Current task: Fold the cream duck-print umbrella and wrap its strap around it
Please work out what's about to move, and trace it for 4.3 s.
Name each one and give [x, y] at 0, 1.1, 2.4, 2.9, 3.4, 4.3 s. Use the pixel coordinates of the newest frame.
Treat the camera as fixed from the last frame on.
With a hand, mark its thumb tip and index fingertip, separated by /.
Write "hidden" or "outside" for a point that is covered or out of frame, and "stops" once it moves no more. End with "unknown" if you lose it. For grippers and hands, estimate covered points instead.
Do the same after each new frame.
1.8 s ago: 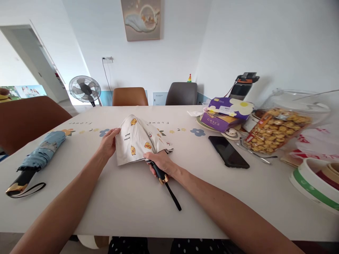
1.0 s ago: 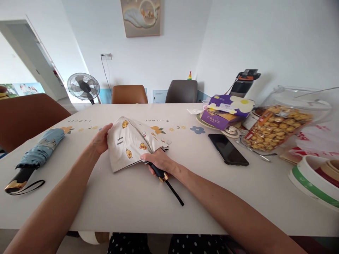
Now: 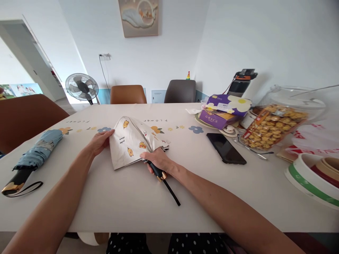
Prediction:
cream duck-print umbrella: [138, 145] [141, 143] [163, 135] [159, 134] [161, 133] [156, 134]
left hand: [115, 130]/[115, 134] [131, 126]/[137, 130] [157, 140]/[156, 132] [181, 153]/[183, 150] [182, 137]/[185, 138] [123, 136]/[126, 134]
right hand: [141, 156]/[147, 159] [137, 164]/[141, 162] [151, 145]/[151, 148] unknown

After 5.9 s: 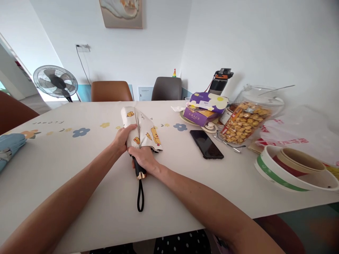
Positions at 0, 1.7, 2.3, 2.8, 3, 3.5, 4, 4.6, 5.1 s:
cream duck-print umbrella: [140, 134] [131, 135] [132, 135] [133, 134] [131, 135] [128, 135] [125, 139] [116, 142] [120, 142]
left hand: [137, 125]/[138, 126] [150, 148]/[154, 147] [155, 149]/[152, 150] [144, 132]/[145, 129] [110, 126]/[112, 122] [97, 143]/[101, 141] [104, 135]/[102, 136] [89, 130]/[87, 132] [92, 137]/[88, 135]
right hand: [129, 150]/[133, 151] [126, 160]/[127, 162] [123, 158]/[126, 163] [123, 155]/[126, 156] [121, 154]/[127, 158] [129, 140]/[131, 153] [121, 152]/[129, 160] [117, 157]/[132, 162] [120, 153]/[131, 164]

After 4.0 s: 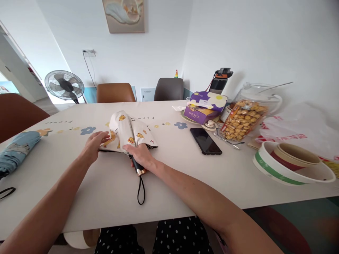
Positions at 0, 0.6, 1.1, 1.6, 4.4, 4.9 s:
cream duck-print umbrella: [128, 135] [120, 138] [124, 138] [128, 136] [142, 134] [139, 133]
left hand: [109, 132]/[108, 133] [96, 126]/[94, 128] [99, 134]/[95, 132] [124, 132]/[121, 131] [155, 124]/[158, 122] [111, 127]/[113, 123]
right hand: [124, 146]/[131, 153] [121, 150]/[134, 155] [123, 147]/[134, 158] [120, 150]/[125, 152] [130, 147]/[132, 149] [127, 143]/[131, 148]

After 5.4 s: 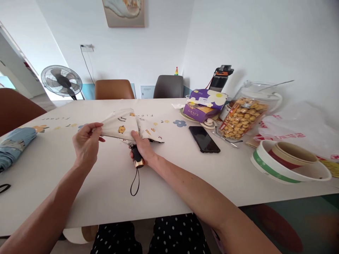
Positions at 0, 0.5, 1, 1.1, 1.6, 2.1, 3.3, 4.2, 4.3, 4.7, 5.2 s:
cream duck-print umbrella: [131, 129] [126, 133] [119, 136] [119, 137] [123, 136] [124, 136] [110, 144] [117, 138] [116, 137] [119, 139] [125, 139]
left hand: [102, 129]/[102, 126] [105, 127]/[107, 133] [90, 126]/[88, 125] [91, 127]/[88, 125] [98, 131]/[98, 125] [117, 129]/[119, 135] [87, 125]/[99, 127] [110, 127]/[116, 126] [110, 126]/[115, 125] [113, 127]/[120, 130] unknown
right hand: [133, 131]/[133, 143] [124, 142]/[131, 148] [119, 147]/[130, 152] [119, 147]/[130, 152] [120, 146]/[128, 153] [117, 150]/[123, 154] [106, 160]/[114, 162] [111, 154]/[119, 158] [111, 153]/[118, 156] [112, 153]/[117, 159] [115, 149]/[121, 153]

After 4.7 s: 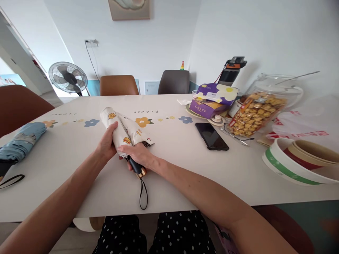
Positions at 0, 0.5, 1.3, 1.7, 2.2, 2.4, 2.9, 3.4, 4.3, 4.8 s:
cream duck-print umbrella: [125, 134] [131, 134] [123, 135] [130, 135] [127, 132] [126, 131] [137, 136] [128, 132] [126, 128] [119, 134]
right hand: [118, 148]/[123, 154] [121, 144]/[126, 148] [117, 152]/[123, 156] [118, 147]/[125, 149] [124, 150]/[127, 150] [126, 149]/[126, 148] [122, 145]/[127, 150] [121, 144]/[129, 149] [127, 134]/[132, 146] [121, 143]/[131, 152]

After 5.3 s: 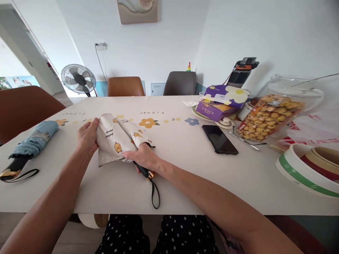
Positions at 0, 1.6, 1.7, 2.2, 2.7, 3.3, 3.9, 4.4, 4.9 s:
cream duck-print umbrella: [123, 140] [129, 131] [130, 132] [129, 131] [134, 129] [132, 132] [133, 132] [145, 132] [157, 125]
left hand: [100, 118]/[100, 124] [129, 128]/[130, 123] [129, 128]/[130, 124] [127, 128]/[132, 128] [131, 127]/[134, 127] [128, 126]/[133, 127] [128, 127]/[132, 127] [128, 128]/[125, 125] [126, 113]/[122, 104]
right hand: [123, 155]/[130, 156] [140, 130]/[137, 130] [142, 129]/[139, 129] [127, 138]/[126, 147] [127, 143]/[129, 140] [123, 145]/[127, 147] [126, 140]/[129, 147] [131, 142]/[133, 145] [139, 135]/[141, 140]

